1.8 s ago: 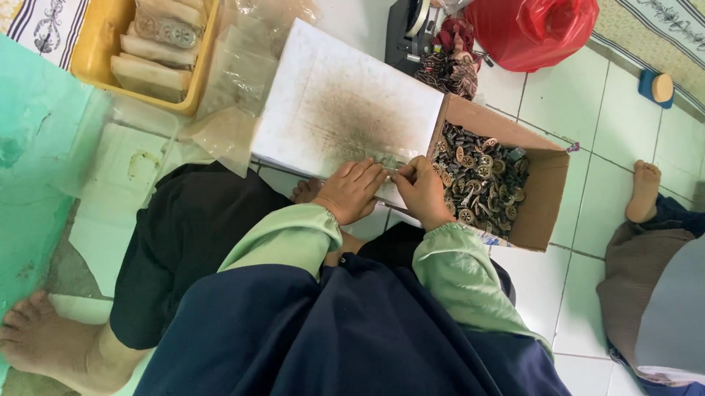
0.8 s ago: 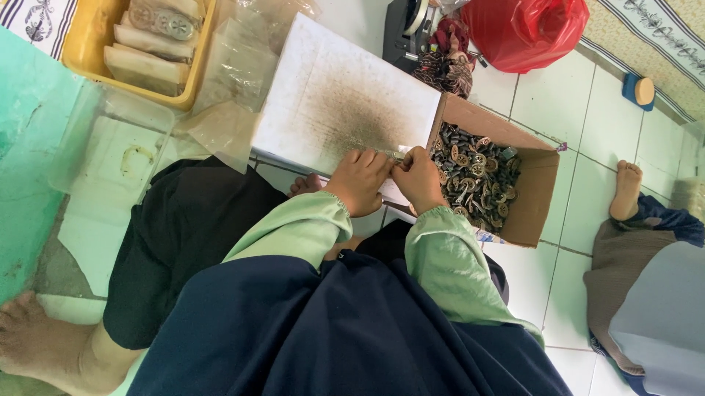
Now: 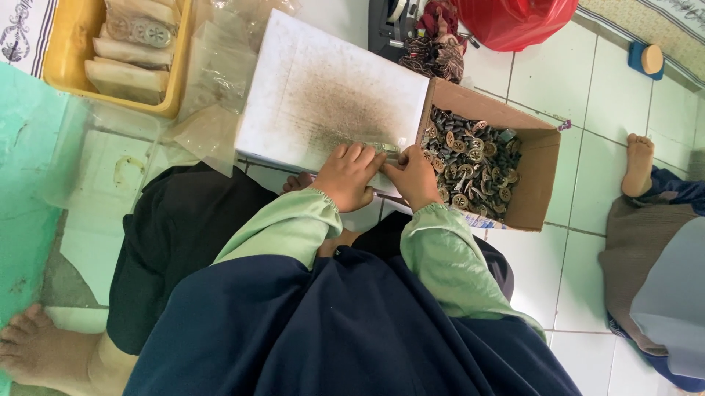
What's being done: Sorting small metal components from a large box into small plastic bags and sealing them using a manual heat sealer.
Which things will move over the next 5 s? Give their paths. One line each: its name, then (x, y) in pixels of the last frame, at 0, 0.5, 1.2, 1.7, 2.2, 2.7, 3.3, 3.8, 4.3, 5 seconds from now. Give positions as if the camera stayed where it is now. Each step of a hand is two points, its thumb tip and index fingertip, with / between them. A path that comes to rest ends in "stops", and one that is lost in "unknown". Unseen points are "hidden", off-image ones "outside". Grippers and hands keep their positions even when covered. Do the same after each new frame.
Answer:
small clear plastic bag of metal parts: (382, 154) (380, 154) (378, 152) (374, 148) (351, 127) (176, 27) (94, 16) outside stops
left hand: (368, 188)/(381, 153) (369, 187)/(380, 148) (371, 176)/(379, 148) (372, 166)/(372, 155) (342, 124)/(341, 100) (141, 27)/(111, 24) (14, 14)/(31, 15) (341, 119)/(341, 113) (394, 204)/(382, 205) (411, 181)/(413, 170)
right hand: (388, 168)/(401, 164) (382, 171)/(396, 168) (382, 186)/(382, 167) (388, 164)/(391, 163) (370, 124)/(369, 121) (197, 21)/outside (129, 31)/(132, 17) (316, 151)/(321, 125) (398, 197)/(397, 181) (442, 185)/(431, 178)

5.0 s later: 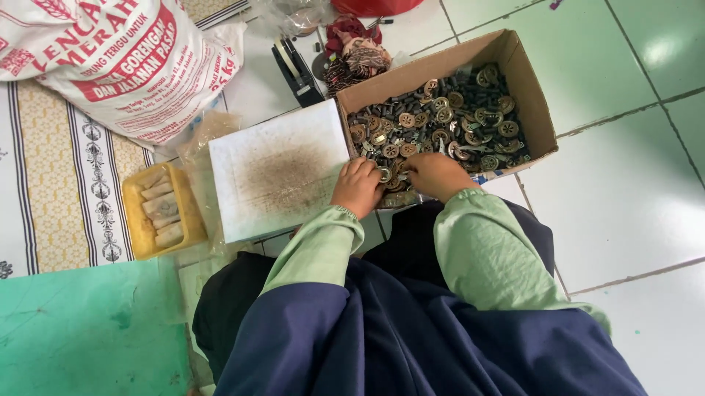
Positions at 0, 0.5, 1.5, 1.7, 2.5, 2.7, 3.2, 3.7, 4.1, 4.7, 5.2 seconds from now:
small dark gray cylindrical part: hidden hidden hidden hidden hidden hidden (365, 160) (304, 164) stops
left hand: (382, 187)/(378, 177) (387, 188)/(382, 180) (387, 197)/(378, 190) (387, 196)/(379, 190) (373, 199)/(369, 196) (370, 198)/(362, 197) (341, 194)/(342, 183) (291, 196)/(287, 175) (320, 196)/(320, 185) (389, 186)/(379, 187) (393, 191)/(387, 189)
right hand: (414, 172)/(408, 169) (425, 142)/(423, 134) (419, 153)/(419, 147) (404, 156)/(404, 150) (386, 166)/(386, 163) (386, 164)/(384, 164) (365, 166)/(363, 157) (300, 174)/(292, 161) (338, 192)/(330, 182) (419, 149)/(414, 141) (421, 148)/(419, 150)

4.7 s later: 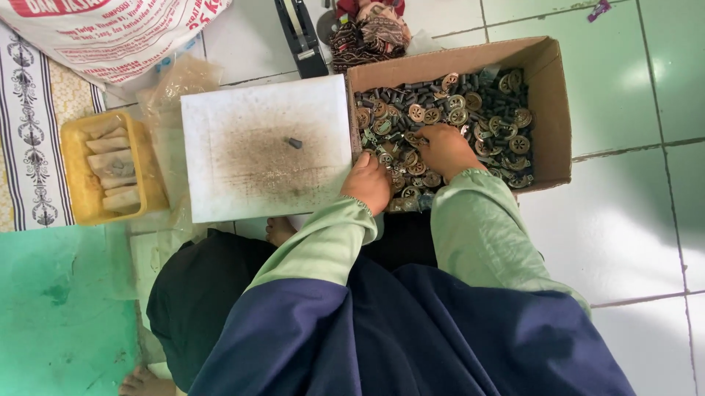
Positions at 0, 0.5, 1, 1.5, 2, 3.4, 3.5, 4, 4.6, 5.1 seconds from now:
small dark gray cylindrical part: hidden hidden hidden (382, 140) (317, 145) stops
small dark gray cylindrical part: hidden hidden hidden hidden hidden hidden hidden hidden (400, 143) (336, 160)
left hand: (387, 179)/(376, 178) (388, 183)/(383, 179) (394, 184)/(384, 179) (363, 174)/(360, 167) (301, 180)/(299, 163) (408, 196)/(397, 191) (407, 195)/(396, 192) (407, 194)/(396, 195) (405, 195)/(400, 191) (315, 197)/(314, 188)
right hand: (424, 144)/(418, 134) (424, 142)/(421, 143) (398, 168)/(402, 156) (381, 145)/(378, 131) (319, 151)/(316, 140) (412, 148)/(410, 137) (419, 142)/(416, 136) (416, 145)/(417, 136) (400, 146)/(403, 137) (332, 170)/(331, 158)

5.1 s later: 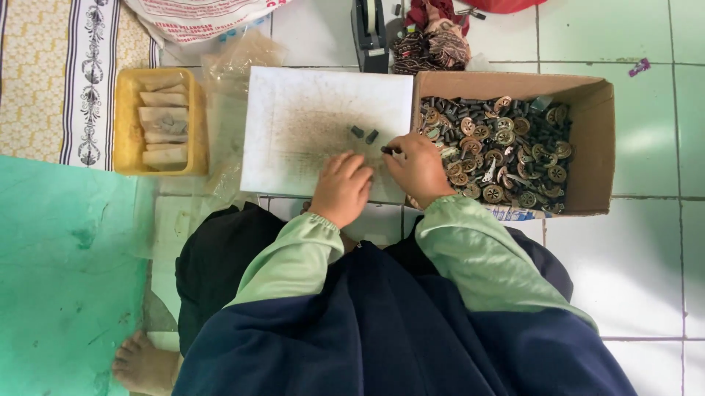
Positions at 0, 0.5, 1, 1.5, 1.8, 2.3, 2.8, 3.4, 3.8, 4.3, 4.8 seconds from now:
small dark gray cylindrical part: (389, 151) (358, 147) (361, 142) stops
left hand: (370, 180)/(370, 172) (353, 177)/(352, 149) (451, 195)/(446, 179) (449, 196)/(436, 185) (448, 198)/(432, 187) (450, 198)/(431, 188) (457, 188)/(454, 177) (366, 180)/(363, 166) (427, 193)/(427, 179) (451, 179)/(447, 171) (440, 180)/(437, 176)
right hand: (388, 158)/(390, 146) (358, 159)/(363, 145) (472, 166)/(468, 157) (472, 154)/(470, 145) (468, 167)/(470, 160) (468, 152)/(464, 149) (461, 149)/(459, 146) (378, 162)/(380, 154) (448, 192)/(447, 183) (483, 137)/(486, 125) (450, 150)/(450, 140)

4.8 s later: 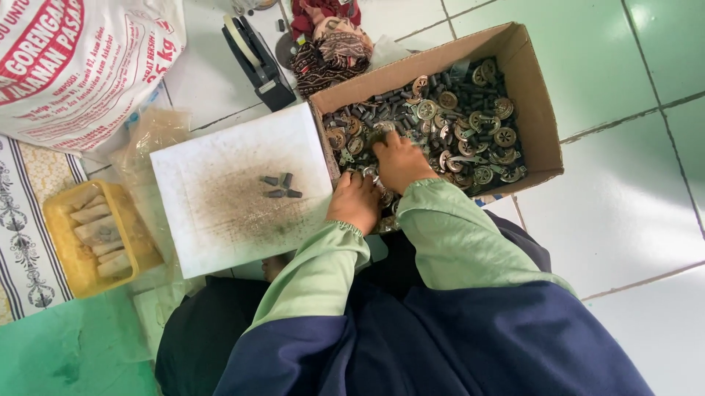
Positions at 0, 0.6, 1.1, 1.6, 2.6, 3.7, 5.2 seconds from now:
left hand: (377, 198)/(375, 192) (376, 196)/(373, 197) (381, 197)/(378, 195) (384, 196)/(381, 196) (384, 200)/(383, 187) (380, 193)/(381, 189) (285, 220)/(281, 216)
right hand: (380, 161)/(379, 149) (438, 142)/(437, 129) (416, 126)/(412, 116) (401, 171)/(382, 168) (404, 135)/(401, 129) (405, 131)/(401, 127) (302, 209)/(299, 206)

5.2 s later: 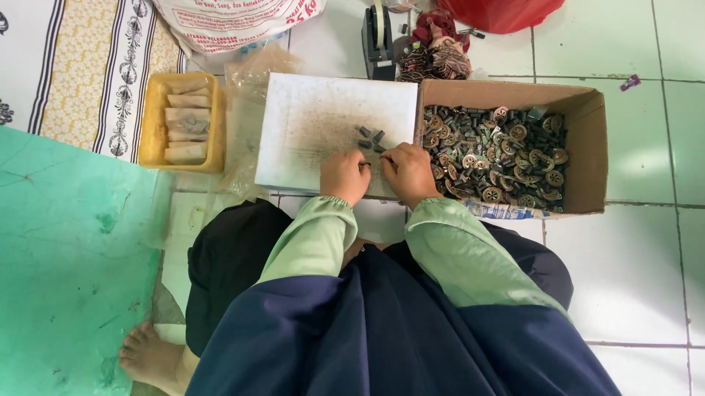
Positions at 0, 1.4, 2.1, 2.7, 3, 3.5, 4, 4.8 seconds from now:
small dark gray cylindrical part: hidden hidden hidden (424, 156) (370, 166) (373, 164) stops
left hand: (364, 166)/(360, 163) (399, 169)/(399, 162) (442, 189)/(451, 175) (406, 168)/(410, 159) (367, 171)/(367, 156) (376, 175)/(376, 156) (457, 204)/(458, 189) (468, 177)/(469, 162)
right hand: (385, 160)/(383, 157) (406, 161)/(407, 165) (459, 158)/(462, 144) (430, 159)/(431, 144) (378, 167)/(381, 159) (428, 162)/(422, 152) (483, 177)/(478, 172) (477, 175)/(471, 173)

